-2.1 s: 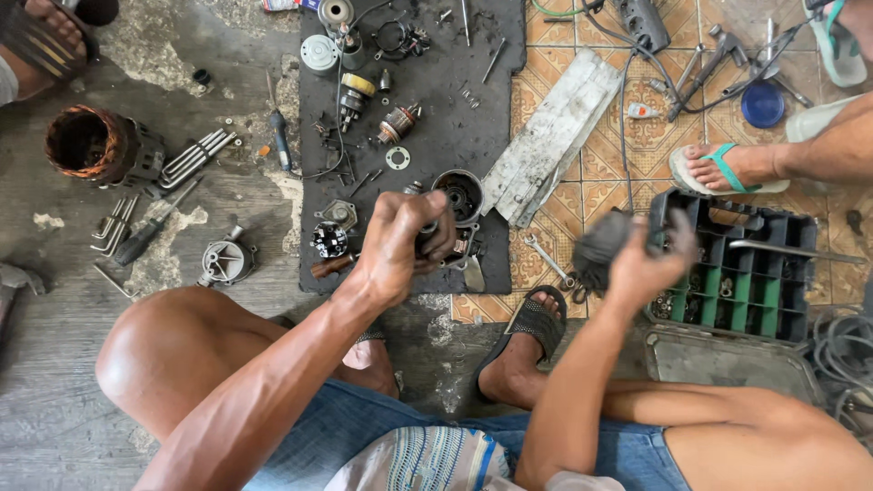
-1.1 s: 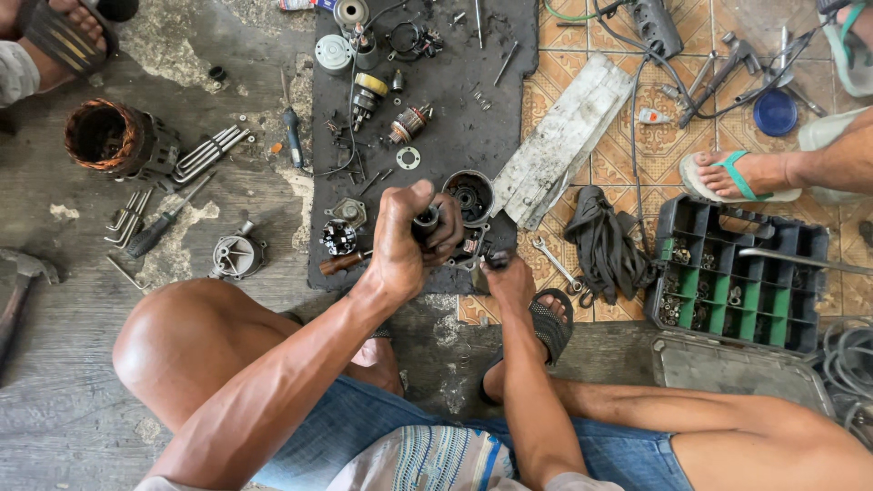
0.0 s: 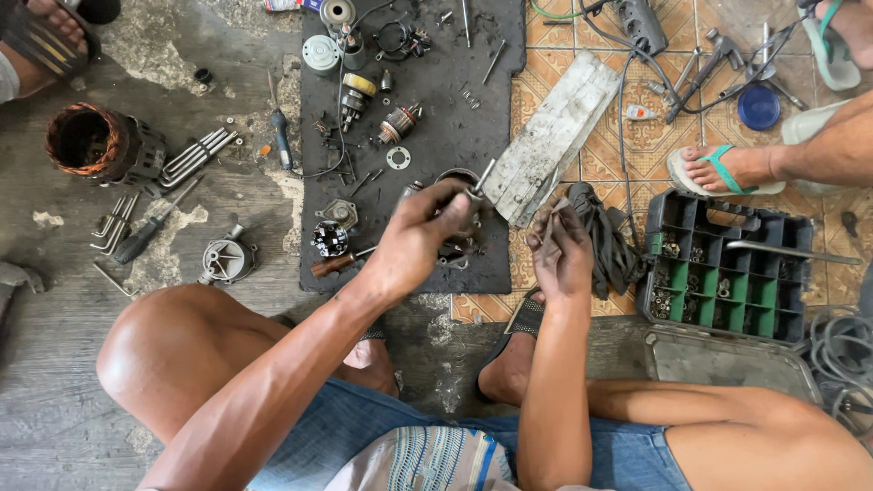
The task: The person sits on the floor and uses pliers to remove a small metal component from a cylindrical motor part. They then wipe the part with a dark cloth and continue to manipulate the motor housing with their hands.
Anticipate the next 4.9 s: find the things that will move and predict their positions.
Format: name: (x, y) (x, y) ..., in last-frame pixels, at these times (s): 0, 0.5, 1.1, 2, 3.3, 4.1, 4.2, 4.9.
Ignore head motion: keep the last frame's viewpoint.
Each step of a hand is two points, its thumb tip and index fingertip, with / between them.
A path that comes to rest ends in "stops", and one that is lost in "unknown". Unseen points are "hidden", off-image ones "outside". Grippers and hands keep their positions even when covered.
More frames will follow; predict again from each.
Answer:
cylindrical metal motor part with thin shaft: (465, 205) (492, 213) (512, 235) (484, 260) (540, 278) (510, 240) (515, 246) (490, 230)
small piece of sandpaper: (550, 218) (542, 240) (562, 247) (508, 256) (635, 313) (601, 242) (604, 225) (552, 223)
left hand: (465, 202)/(485, 199) (486, 224)/(514, 203) (525, 262)/(530, 206) (481, 266)/(492, 258) (543, 292)/(538, 268) (482, 249)/(516, 227) (494, 252)/(522, 228) (482, 236)/(496, 208)
right hand: (552, 217)/(554, 202) (532, 226)/(541, 217) (530, 233)/(535, 230) (502, 256)/(501, 267) (560, 259)/(557, 271) (521, 224)/(528, 226) (526, 213)/(538, 216) (502, 232)/(508, 233)

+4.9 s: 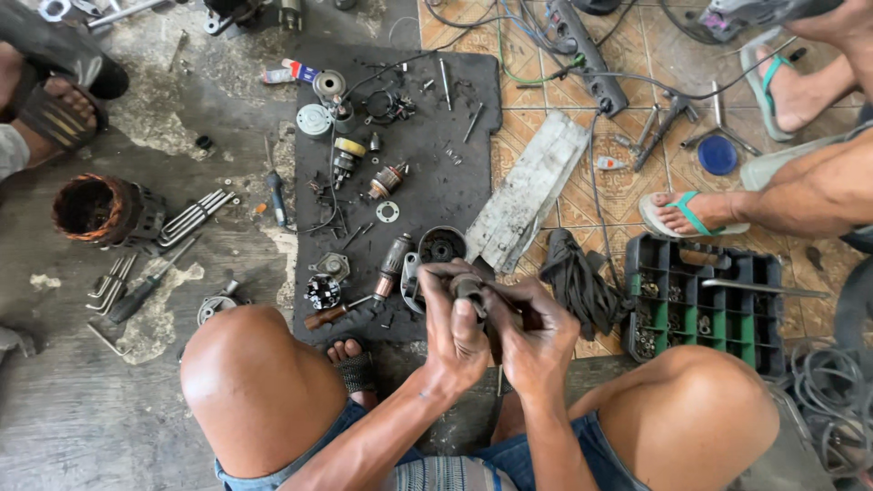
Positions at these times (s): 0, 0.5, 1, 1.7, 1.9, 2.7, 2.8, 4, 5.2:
cylindrical metal motor part with thin shaft: (468, 293) (473, 298) (478, 295) (487, 314) (484, 314) (471, 303) (474, 305) (476, 308) (469, 304)
small piece of sandpaper: (507, 308) (510, 309) (529, 306) (524, 325) (525, 327) (514, 329) (518, 323) (519, 325) (510, 315)
left hand: (460, 300)/(473, 271) (467, 312)/(470, 290) (470, 308)/(477, 288) (482, 326)/(486, 302) (482, 322)/(483, 300) (465, 315)/(469, 293) (470, 314)/(471, 295) (473, 324)/(475, 299) (469, 314)/(469, 294)
right hand: (480, 293)/(485, 293) (492, 293)/(493, 292) (518, 297)/(518, 306) (507, 307)/(512, 310) (505, 306)/(507, 309) (495, 312)/(496, 310) (494, 304)/(500, 300) (494, 303)/(498, 300) (487, 298)/(491, 292)

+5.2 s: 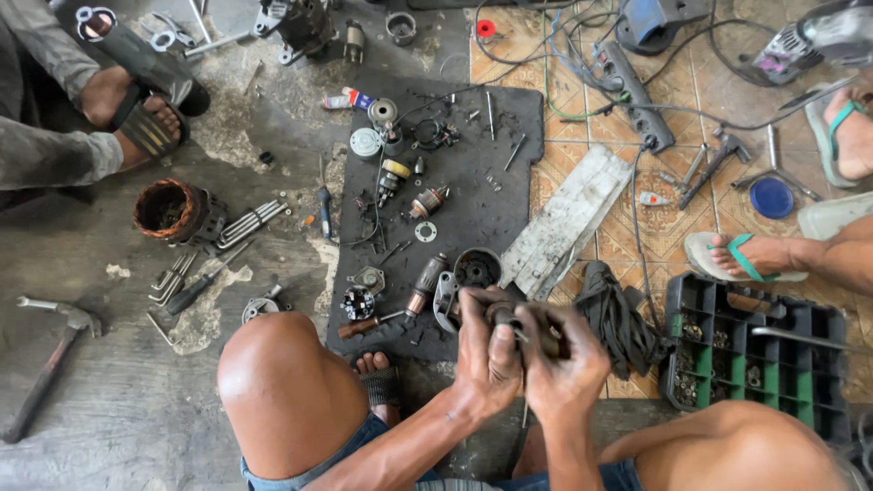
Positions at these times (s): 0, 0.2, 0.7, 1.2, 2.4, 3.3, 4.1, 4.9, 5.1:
cylindrical metal motor part with thin shaft: (503, 321) (503, 318) (499, 316) (499, 316) (518, 334) (498, 312) (494, 293) (515, 320) (516, 323)
small piece of sandpaper: (543, 336) (542, 344) (539, 343) (540, 339) (555, 342) (560, 354) (574, 344) (551, 351) (554, 352)
left hand: (504, 328)/(503, 312) (500, 324)/(497, 308) (495, 324)/(496, 304) (497, 323)/(496, 307) (521, 344)/(518, 321) (509, 329)/(485, 328) (483, 284)/(493, 289) (514, 316)/(516, 318) (520, 326)/(517, 323)
right hand: (522, 317)/(525, 311) (521, 326)/(526, 321) (517, 322)/(521, 320) (521, 319)/(525, 318) (535, 318)/(539, 318) (546, 336)/(542, 339) (587, 325)/(576, 311) (536, 329)/(534, 328) (536, 328)/(535, 327)

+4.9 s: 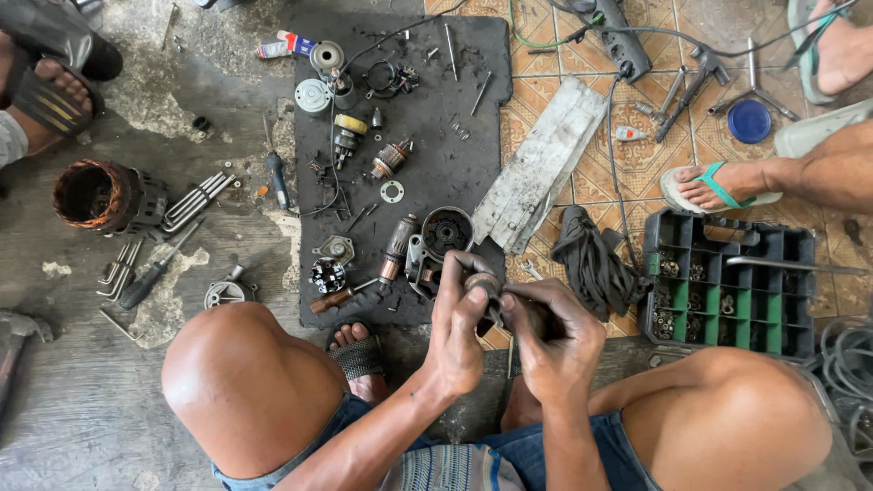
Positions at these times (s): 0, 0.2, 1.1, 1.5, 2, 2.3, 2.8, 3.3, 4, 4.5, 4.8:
cylindrical metal motor part with thin shaft: (483, 291) (484, 294) (483, 301) (477, 300) (476, 297) (468, 288) (453, 282) (462, 290) (482, 305) (475, 295) (475, 298)
small piece of sandpaper: (525, 318) (528, 319) (522, 321) (517, 324) (517, 331) (511, 317) (512, 311) (536, 269) (510, 265) (498, 267) (497, 264)
left hand: (481, 288)/(485, 286) (488, 298)/(487, 292) (457, 265)/(475, 287) (451, 263)/(469, 283) (450, 261)/(469, 284) (444, 254)/(462, 278) (428, 252)/(437, 278) (437, 257)/(458, 279) (454, 271)/(475, 290) (444, 272)/(463, 271) (445, 272)/(465, 278)
right hand: (508, 296)/(506, 295) (507, 295)/(507, 294) (499, 299)/(497, 297) (490, 303)/(492, 304) (492, 307)/(493, 312) (490, 298)/(488, 300) (502, 308)/(506, 303) (503, 298)/(527, 267) (497, 283)/(498, 283) (486, 282)/(487, 279) (487, 278)/(491, 285)

